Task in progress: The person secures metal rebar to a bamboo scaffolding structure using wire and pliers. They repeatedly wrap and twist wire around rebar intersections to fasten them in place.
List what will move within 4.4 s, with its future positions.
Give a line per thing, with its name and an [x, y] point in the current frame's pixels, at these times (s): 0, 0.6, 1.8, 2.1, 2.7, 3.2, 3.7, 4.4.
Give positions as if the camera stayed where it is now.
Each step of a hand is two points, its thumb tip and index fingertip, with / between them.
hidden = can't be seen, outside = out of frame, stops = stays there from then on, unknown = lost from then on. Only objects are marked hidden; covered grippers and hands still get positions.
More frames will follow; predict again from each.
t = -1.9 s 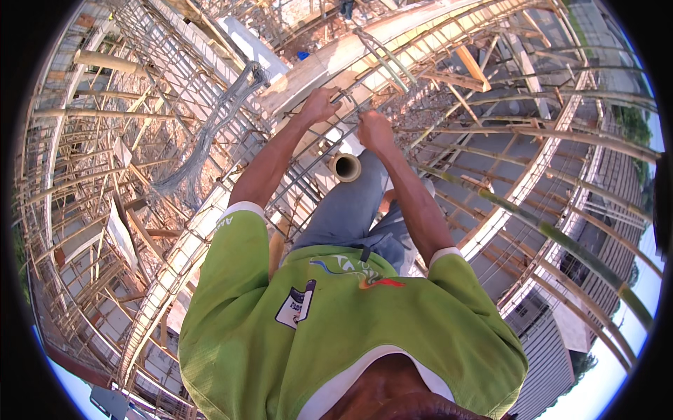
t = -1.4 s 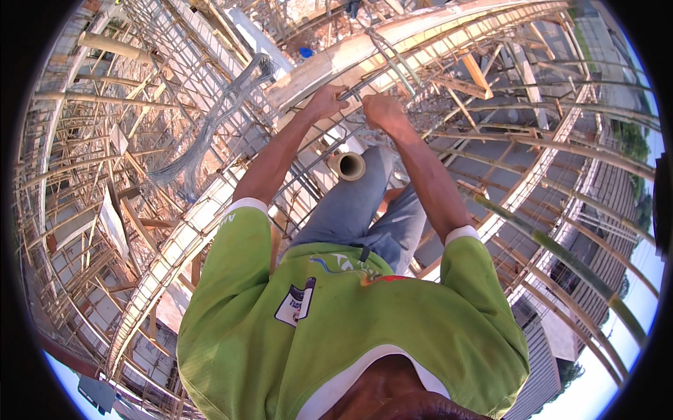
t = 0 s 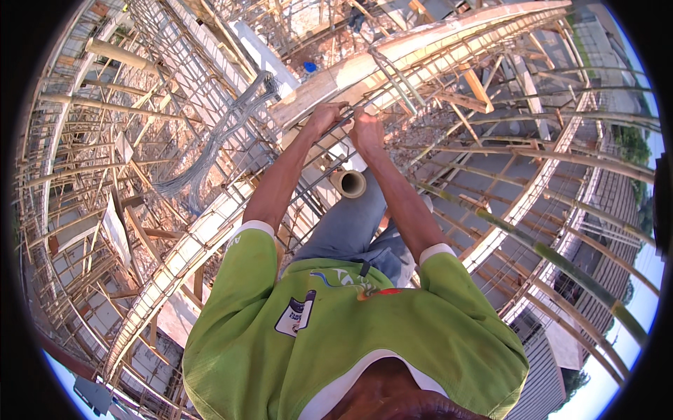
short piece of tie wire: [347, 112] [347, 111] [356, 112] [355, 113] [351, 112] [360, 103] [344, 105] [355, 101]
left hand: [341, 117]/[348, 106] [337, 120]/[346, 106] [344, 109]/[348, 104] [344, 108]/[347, 102] [345, 111]/[348, 102] [349, 111]/[349, 104] [349, 110]/[353, 108] [353, 127]/[347, 101]
right hand: [353, 126]/[356, 120] [355, 126]/[358, 116] [365, 136]/[367, 132] [363, 134]/[363, 133] [357, 130]/[358, 128] [367, 94]/[370, 95] [346, 94]/[352, 96] [364, 82]/[360, 89]

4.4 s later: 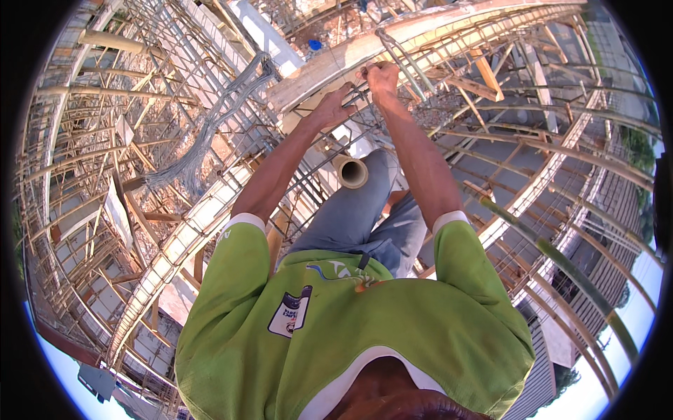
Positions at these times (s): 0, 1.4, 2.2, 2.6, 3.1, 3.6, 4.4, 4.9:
short piece of tie wire: [359, 84] [368, 100] [359, 101] [363, 96] [364, 95] [362, 93] [362, 95] [358, 101]
left hand: [355, 111]/[350, 83] [374, 109]/[353, 91] [372, 114]/[354, 99] [373, 112]/[355, 95] [373, 112]/[362, 93] [373, 111]/[359, 99] [365, 113]/[364, 90] [345, 106]/[361, 90]
right hand: [368, 64]/[365, 72] [384, 92]/[382, 93] [353, 89]/[354, 91] [372, 80]/[363, 84] [382, 80]/[367, 86] [355, 85]/[359, 80] [362, 90]/[365, 86] [358, 117]/[360, 112]

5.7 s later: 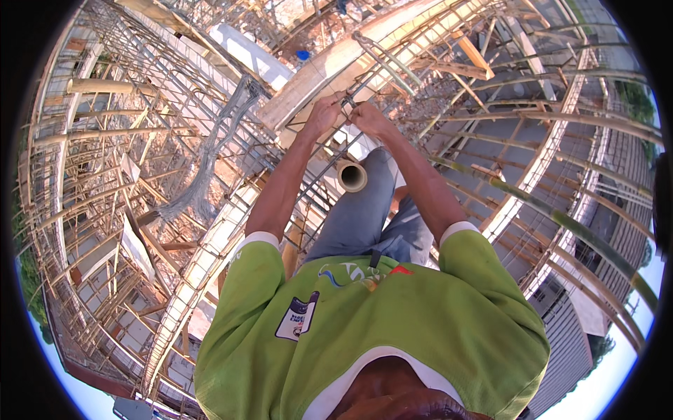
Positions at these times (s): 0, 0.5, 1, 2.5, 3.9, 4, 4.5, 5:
right hand: [350, 118]/[351, 123] [356, 113]/[361, 111] [354, 106]/[361, 101] [359, 95]/[349, 92] [355, 94]/[353, 100] [353, 95]/[352, 101] [374, 87]/[368, 83] [350, 99]/[350, 88]

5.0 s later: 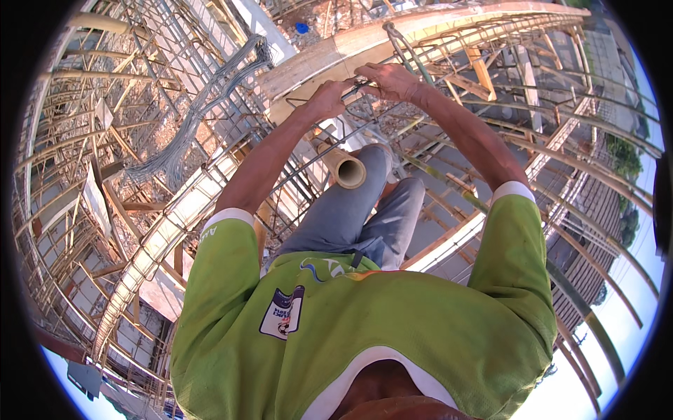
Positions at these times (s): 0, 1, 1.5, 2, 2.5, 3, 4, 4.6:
long pliers with green handles: [406, 50] [406, 50] [412, 44] [393, 42] [371, 52] [377, 58] [376, 125] [388, 109]
right hand: [362, 88]/[364, 77] [416, 78]/[434, 63] [417, 61]/[429, 53] [441, 50]/[426, 33] [407, 65]/[391, 49] [405, 66]/[402, 60] [388, 152]/[387, 150] [395, 127]/[402, 112]

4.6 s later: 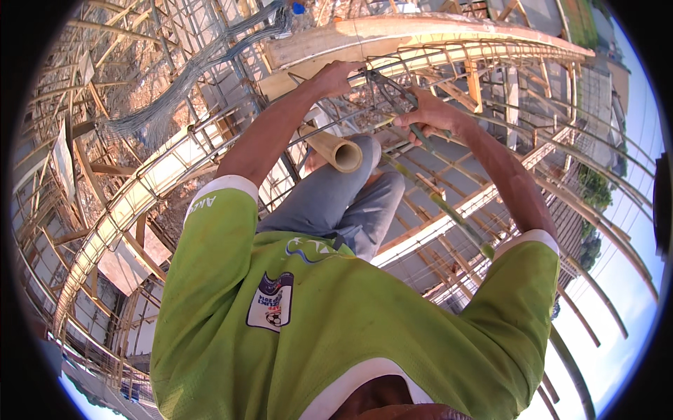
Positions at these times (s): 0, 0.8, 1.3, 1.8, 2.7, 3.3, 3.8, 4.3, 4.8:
long pliers with green handles: [400, 101] [395, 106] [406, 96] [410, 81] [413, 80] [405, 101] [409, 85] stops
right hand: [397, 119]/[403, 107] [408, 106]/[402, 120] [416, 123]/[423, 94] [431, 91]/[434, 85] [438, 94]/[432, 72] [417, 108]/[420, 126] [435, 104]/[432, 84] [416, 98]/[427, 108] [417, 100]/[421, 94]

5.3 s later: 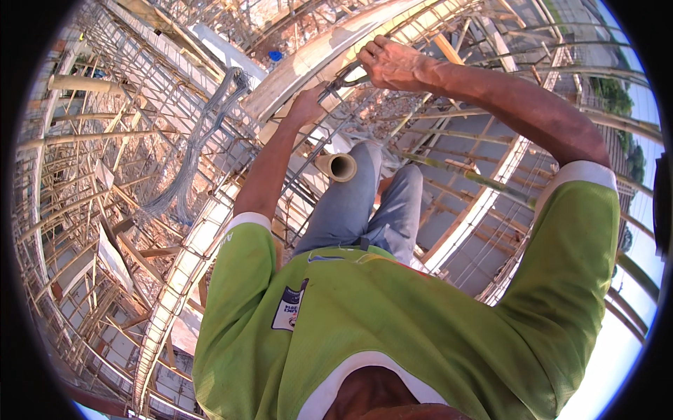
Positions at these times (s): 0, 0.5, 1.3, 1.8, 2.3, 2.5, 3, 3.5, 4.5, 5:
long pliers with green handles: [360, 71] [373, 77] [375, 83] [376, 73] [365, 64] [370, 64] [366, 77] [342, 124] [383, 185] [420, 195]
left hand: [313, 106]/[328, 80] [314, 106]/[327, 80] [383, 77]/[370, 65] [375, 97]/[373, 72] [374, 84]/[360, 66] [374, 90]/[375, 76] [367, 86]/[368, 70] [343, 122]/[358, 95] [349, 90]/[347, 80] [461, 132]/[471, 95]
right hand: [377, 71]/[385, 61] [370, 63]/[387, 80] [368, 60]/[377, 68] [376, 53]/[385, 73] [376, 65]/[389, 52] [373, 69]/[369, 47] [385, 70]/[377, 76] [353, 143]/[347, 133] [379, 218]/[380, 209] [404, 213]/[410, 206]

